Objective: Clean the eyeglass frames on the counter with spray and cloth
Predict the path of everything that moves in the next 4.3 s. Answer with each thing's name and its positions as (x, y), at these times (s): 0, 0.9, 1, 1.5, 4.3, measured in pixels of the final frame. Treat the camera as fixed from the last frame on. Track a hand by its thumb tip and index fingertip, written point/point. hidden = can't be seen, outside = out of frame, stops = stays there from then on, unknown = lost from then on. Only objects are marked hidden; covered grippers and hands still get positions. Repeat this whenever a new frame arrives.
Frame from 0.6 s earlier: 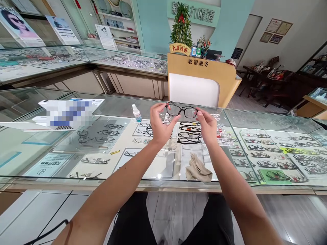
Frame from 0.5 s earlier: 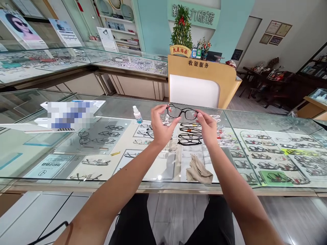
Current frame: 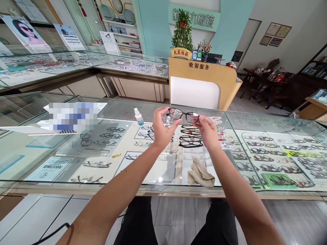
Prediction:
black-rimmed eyeglasses with red tag: (184, 115) (183, 115) (184, 117) (186, 123) (194, 121)
left hand: (181, 119)/(169, 109) (180, 119)/(170, 107) (182, 120)/(173, 108) (187, 128)/(183, 113) (196, 120)/(193, 117)
right hand: (200, 116)/(194, 116) (196, 120)/(193, 120) (196, 120)/(194, 120) (191, 126)/(190, 127) (218, 109)/(216, 121)

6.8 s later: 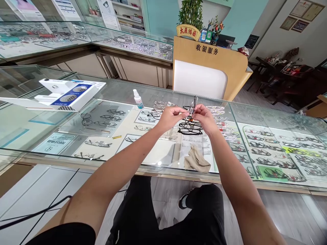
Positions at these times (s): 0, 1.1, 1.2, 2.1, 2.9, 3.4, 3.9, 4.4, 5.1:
left hand: (193, 115)/(189, 116) (179, 115)/(176, 114) (179, 115)/(175, 114) (189, 115)/(182, 112) (193, 114)/(187, 116) (189, 111)/(186, 113) (186, 113)/(182, 116) (189, 113)/(185, 116) (189, 115)/(186, 116)
right hand: (192, 116)/(195, 111) (193, 115)/(196, 110) (193, 115)/(196, 110) (193, 115)/(195, 111) (192, 116)/(194, 111) (196, 112)/(199, 109) (206, 109)/(206, 107) (198, 109)/(199, 109) (192, 109)/(196, 105)

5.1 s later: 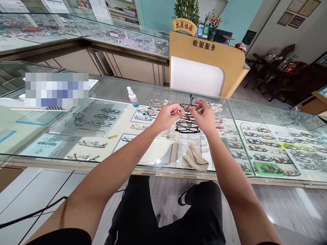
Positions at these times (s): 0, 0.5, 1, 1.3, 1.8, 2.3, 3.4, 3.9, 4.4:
thin metal-frame eyeglasses: (191, 105) (192, 106) (187, 102) (177, 97) (172, 93) (175, 96) (186, 103) (201, 97) (205, 94)
small spray bottle: (133, 97) (133, 97) (133, 97) (133, 97) (133, 97) (133, 97) (133, 97) (131, 96) (131, 88)
left hand: (186, 113)/(183, 115) (186, 112)/(183, 115) (184, 110)/(181, 112) (180, 104)/(176, 106) (174, 100)/(171, 102) (177, 102)/(175, 104) (187, 109)/(185, 111) (134, 93)/(123, 82) (141, 89)/(135, 87)
right hand: (189, 107)/(193, 103) (191, 108)/(196, 99) (197, 110)/(199, 102) (201, 109)/(201, 101) (200, 107)/(200, 102) (203, 99)/(199, 109) (183, 111)/(180, 110) (196, 105)/(193, 108) (201, 101)/(197, 105)

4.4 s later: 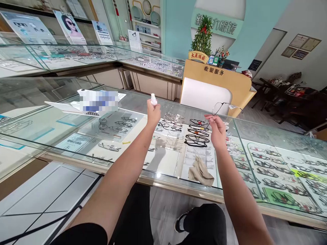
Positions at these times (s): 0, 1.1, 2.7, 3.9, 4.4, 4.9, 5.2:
thin metal-frame eyeglasses: (215, 113) (193, 119) (213, 116) (223, 114) (222, 114) (220, 114) (210, 121)
small spray bottle: (154, 103) (183, 121) (143, 111) stops
beige cleaning cloth: (200, 173) (200, 173) (200, 173) (203, 172) (200, 169) (193, 148) (189, 136)
left hand: (160, 104)/(156, 102) (187, 112)/(187, 125) (147, 106)/(147, 107) (204, 176)/(206, 170) (208, 160)/(202, 162) unknown
right hand: (210, 119)/(207, 122) (191, 126)/(187, 132) (212, 117)/(209, 120) (221, 113)/(218, 117) (220, 114)/(217, 118) (218, 116)/(215, 119) (217, 125)/(214, 131)

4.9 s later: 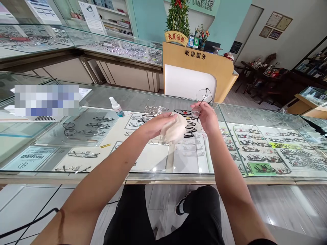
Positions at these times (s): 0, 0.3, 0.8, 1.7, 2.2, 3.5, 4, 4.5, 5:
thin metal-frame eyeglasses: (202, 101) (192, 109) (187, 110) (200, 102) (196, 102) (179, 113) (177, 114) (176, 116) (177, 112)
beige cleaning cloth: (179, 141) (172, 129) (176, 132) (182, 120) (181, 120) (174, 113) (173, 113) (172, 113) (172, 109)
right hand: (200, 103)/(198, 107) (199, 113)/(198, 120) (193, 116)/(191, 123) (205, 104)/(202, 110) (201, 106)/(197, 112) (178, 120)/(176, 128) (177, 120)/(177, 128) (174, 122)/(172, 130) (178, 119)/(177, 122)

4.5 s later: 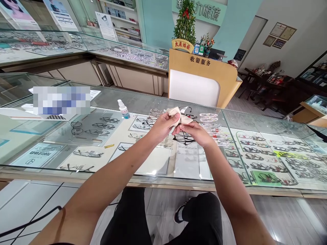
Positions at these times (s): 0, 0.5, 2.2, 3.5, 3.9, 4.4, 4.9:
thin metal-frame eyeglasses: (181, 120) (182, 117) (182, 116) (188, 110) (185, 106) (189, 111) (189, 110)
beige cleaning cloth: (178, 117) (178, 114) (175, 115) (183, 125) (178, 120) (183, 124) (178, 120)
left hand: (181, 113)/(178, 125) (182, 119)/(178, 114) (175, 105)/(176, 116) (190, 124)/(186, 122) (185, 117)/(180, 121) (188, 122)/(187, 122) (185, 119)/(182, 122)
right hand: (179, 126)/(176, 134) (183, 123)/(181, 126) (185, 119)/(183, 126) (186, 116)/(183, 119) (184, 117)/(176, 115) (190, 113)/(180, 116) (181, 122)/(172, 111)

